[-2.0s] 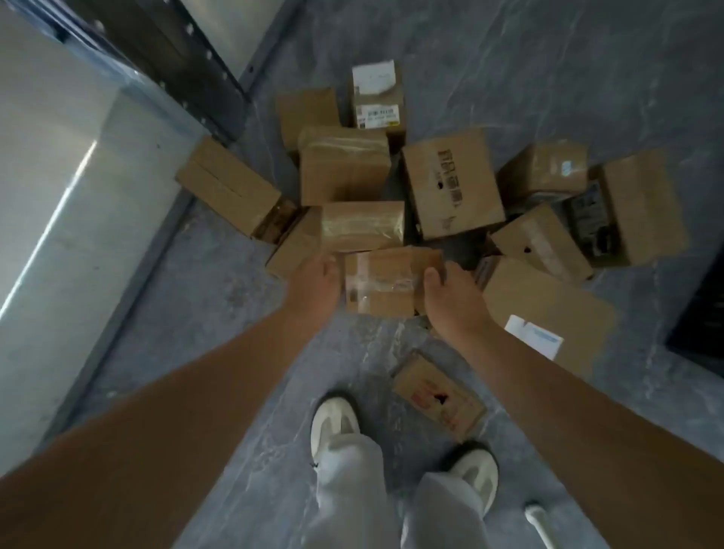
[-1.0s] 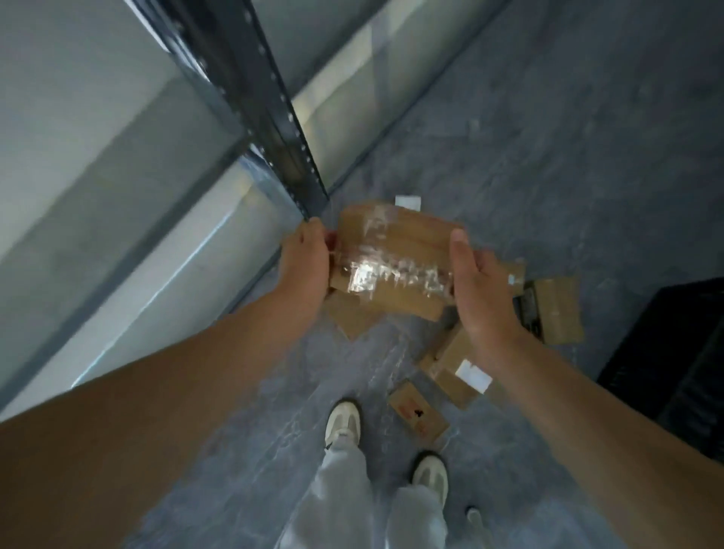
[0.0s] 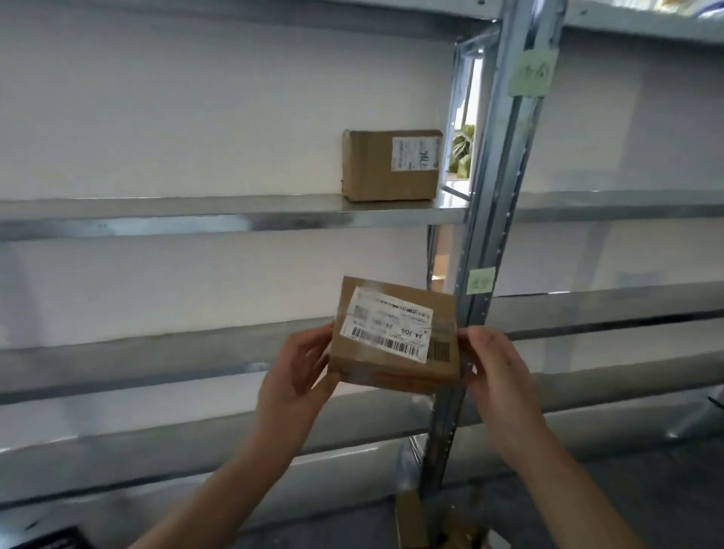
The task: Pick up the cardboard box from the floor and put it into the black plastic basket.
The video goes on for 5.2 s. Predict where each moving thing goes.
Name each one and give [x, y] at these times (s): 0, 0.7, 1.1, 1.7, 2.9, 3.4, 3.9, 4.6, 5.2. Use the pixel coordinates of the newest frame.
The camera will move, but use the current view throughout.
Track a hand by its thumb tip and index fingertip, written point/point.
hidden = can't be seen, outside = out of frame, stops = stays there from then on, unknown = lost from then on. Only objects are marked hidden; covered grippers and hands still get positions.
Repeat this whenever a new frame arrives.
small cardboard box with red print: [396, 335] outside outside outside outside outside outside outside hidden
left hand: [336, 379]/[332, 340] outside outside outside outside outside outside outside outside
right hand: [464, 338]/[454, 337] [22, 351]/outside outside outside outside outside outside outside outside

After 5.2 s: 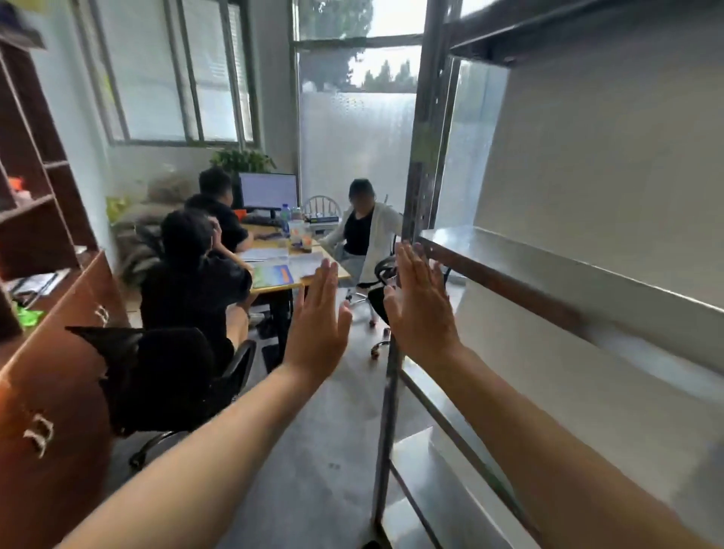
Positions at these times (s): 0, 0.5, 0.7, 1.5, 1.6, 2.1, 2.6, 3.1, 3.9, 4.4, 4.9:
left hand: [343, 303]/[330, 262] [518, 289]/[494, 206] [670, 331]/[644, 218] unknown
right hand: [389, 287]/[402, 243] [613, 276]/[671, 193] outside unknown

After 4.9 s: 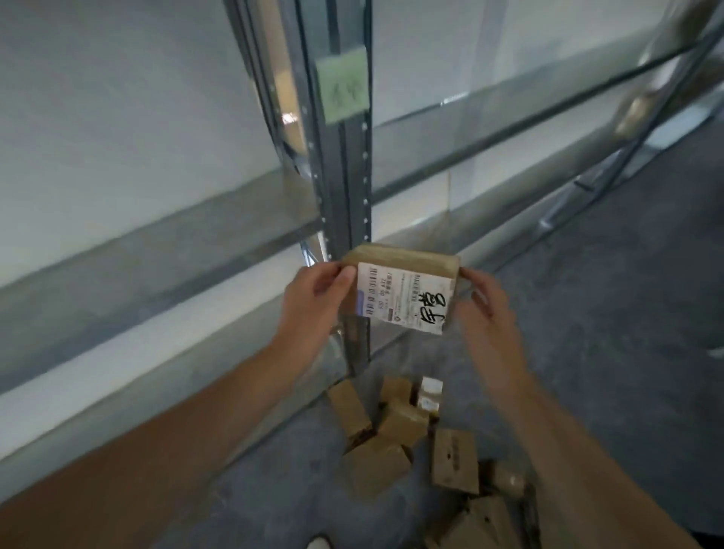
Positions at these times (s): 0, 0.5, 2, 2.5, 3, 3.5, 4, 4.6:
small cardboard box with handwritten label: [400, 289] hidden hidden hidden outside outside outside outside
right hand: [454, 300]/[453, 272] outside unknown

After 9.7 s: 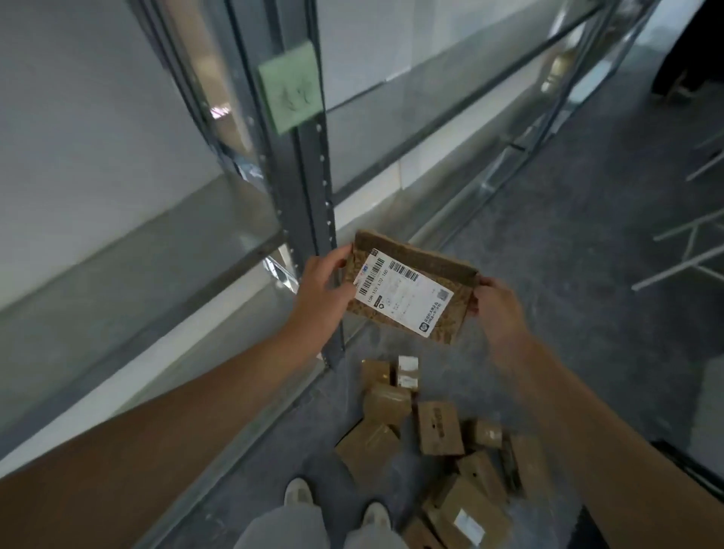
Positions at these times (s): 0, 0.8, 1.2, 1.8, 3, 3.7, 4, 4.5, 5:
long patterned cardboard box: [409, 288] hidden hidden hidden outside outside outside hidden hidden

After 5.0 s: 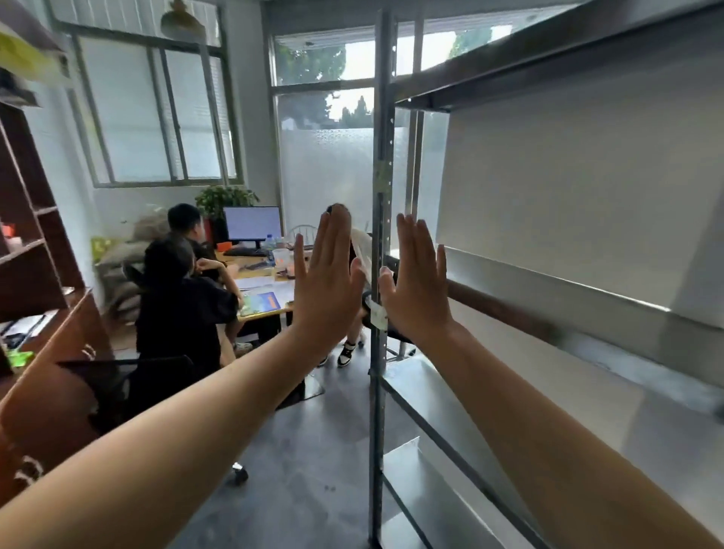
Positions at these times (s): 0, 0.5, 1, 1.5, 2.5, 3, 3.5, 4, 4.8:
left hand: [351, 262]/[343, 217] [502, 377]/[496, 313] unknown
right hand: [388, 268]/[405, 216] [557, 404]/[599, 344] unknown

